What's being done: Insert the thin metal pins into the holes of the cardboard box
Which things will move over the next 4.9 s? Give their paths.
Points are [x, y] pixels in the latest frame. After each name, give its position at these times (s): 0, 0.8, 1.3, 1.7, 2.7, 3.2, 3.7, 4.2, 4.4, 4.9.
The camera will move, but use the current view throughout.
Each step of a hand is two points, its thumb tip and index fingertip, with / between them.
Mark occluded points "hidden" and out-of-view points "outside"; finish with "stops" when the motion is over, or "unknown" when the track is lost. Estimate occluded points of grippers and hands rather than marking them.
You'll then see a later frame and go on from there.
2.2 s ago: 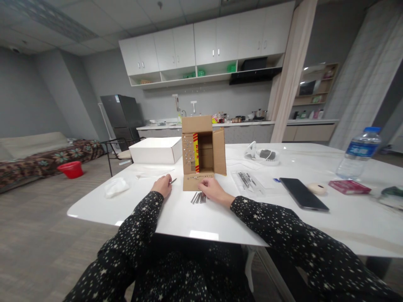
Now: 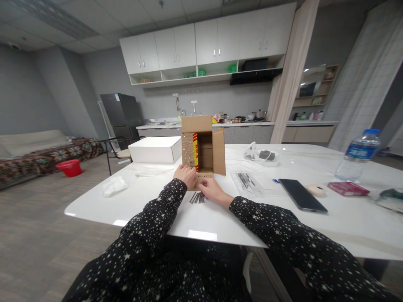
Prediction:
thin metal pin: hidden [195, 175] [182, 175] [176, 179] [173, 179] [169, 180] [165, 180] stops
left hand: [194, 177]/[193, 175] [193, 174]/[192, 175] [178, 170]/[177, 171] [173, 182]/[173, 183] [172, 185]/[172, 186] [176, 181]/[177, 180] [194, 179]/[194, 176] stops
right hand: [199, 186]/[200, 191] [199, 186]/[200, 191] [200, 186]/[201, 191] [201, 185]/[201, 190] [201, 185]/[201, 190] [200, 184]/[201, 190] [198, 186]/[200, 192] [193, 195]/[196, 198] stops

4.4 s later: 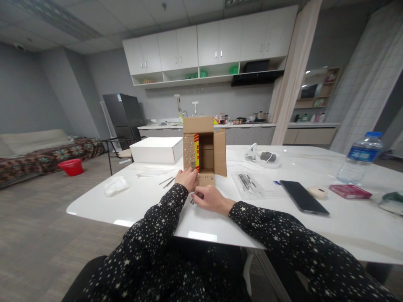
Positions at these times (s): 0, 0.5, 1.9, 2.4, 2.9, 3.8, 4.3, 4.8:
left hand: [196, 178]/[196, 177] [196, 177]/[196, 176] [197, 173]/[194, 174] [188, 193]/[188, 192] [189, 204]/[190, 204] [181, 199]/[179, 200] stops
right hand: [194, 196]/[197, 200] [194, 196]/[197, 200] [196, 194]/[198, 197] [198, 188]/[201, 194] [199, 187]/[202, 193] [186, 208]/[182, 199] [185, 208]/[187, 204] [187, 204]/[191, 205]

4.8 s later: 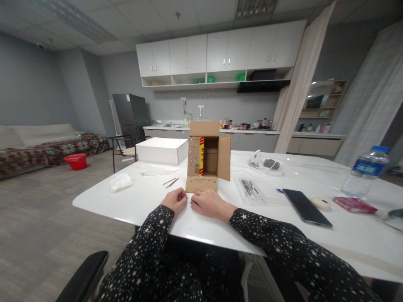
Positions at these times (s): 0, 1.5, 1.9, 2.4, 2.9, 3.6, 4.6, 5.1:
left hand: [186, 198]/[185, 200] [186, 198]/[185, 200] [186, 199]/[185, 200] [186, 199]/[185, 200] [188, 198]/[186, 201] [187, 202]/[187, 202] [187, 188]/[186, 188] [185, 176]/[185, 176]
right hand: [193, 203]/[197, 205] [195, 205]/[195, 204] [191, 205]/[196, 205] [193, 202]/[194, 204] [194, 201]/[192, 203] [194, 200]/[195, 201] [198, 189]/[198, 188] [200, 187]/[200, 185]

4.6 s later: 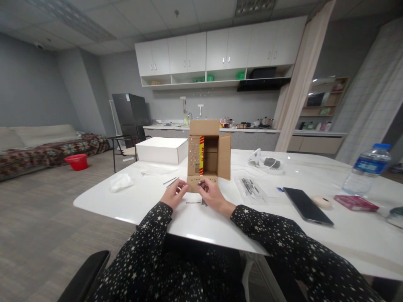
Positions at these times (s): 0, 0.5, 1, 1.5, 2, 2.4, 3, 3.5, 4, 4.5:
left hand: [188, 187]/[186, 187] [186, 175]/[185, 175] [187, 174]/[186, 175] [192, 179]/[187, 176] stops
right hand: [199, 187]/[198, 186] [200, 185]/[200, 184] [196, 188]/[195, 183] [196, 189]/[192, 183] [196, 186]/[193, 183] [196, 182]/[195, 179] [197, 182]/[195, 178] [193, 202]/[192, 199] [191, 202]/[190, 203] [192, 200]/[194, 200]

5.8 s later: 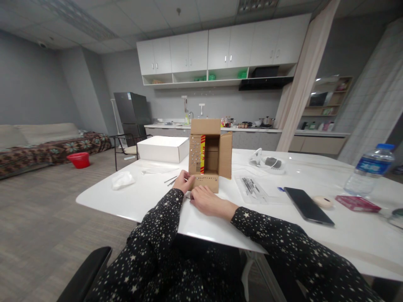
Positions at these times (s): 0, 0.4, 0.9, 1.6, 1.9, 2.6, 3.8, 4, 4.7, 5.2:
thin metal pin: hidden [191, 196] hidden hidden [196, 185] [199, 177] [197, 176] stops
right hand: [192, 201]/[194, 200] [193, 198]/[195, 199] [197, 197]/[196, 199] [199, 196]/[195, 198] [198, 187]/[196, 187] [202, 180]/[201, 179] [202, 179]/[198, 178] [202, 180]/[199, 180] [201, 179]/[197, 176] [201, 181]/[198, 179]

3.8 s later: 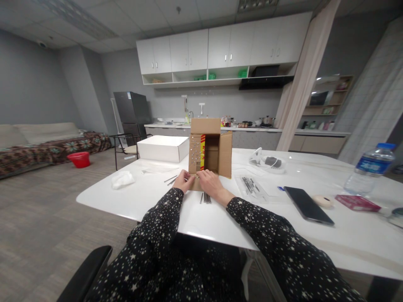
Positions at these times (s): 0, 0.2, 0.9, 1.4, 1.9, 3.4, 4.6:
right hand: [201, 178]/[197, 177] [201, 179]/[198, 179] [200, 178]/[197, 175] [200, 179]/[198, 178] [201, 179]/[199, 179] [202, 183]/[200, 182] [198, 192]/[195, 191]

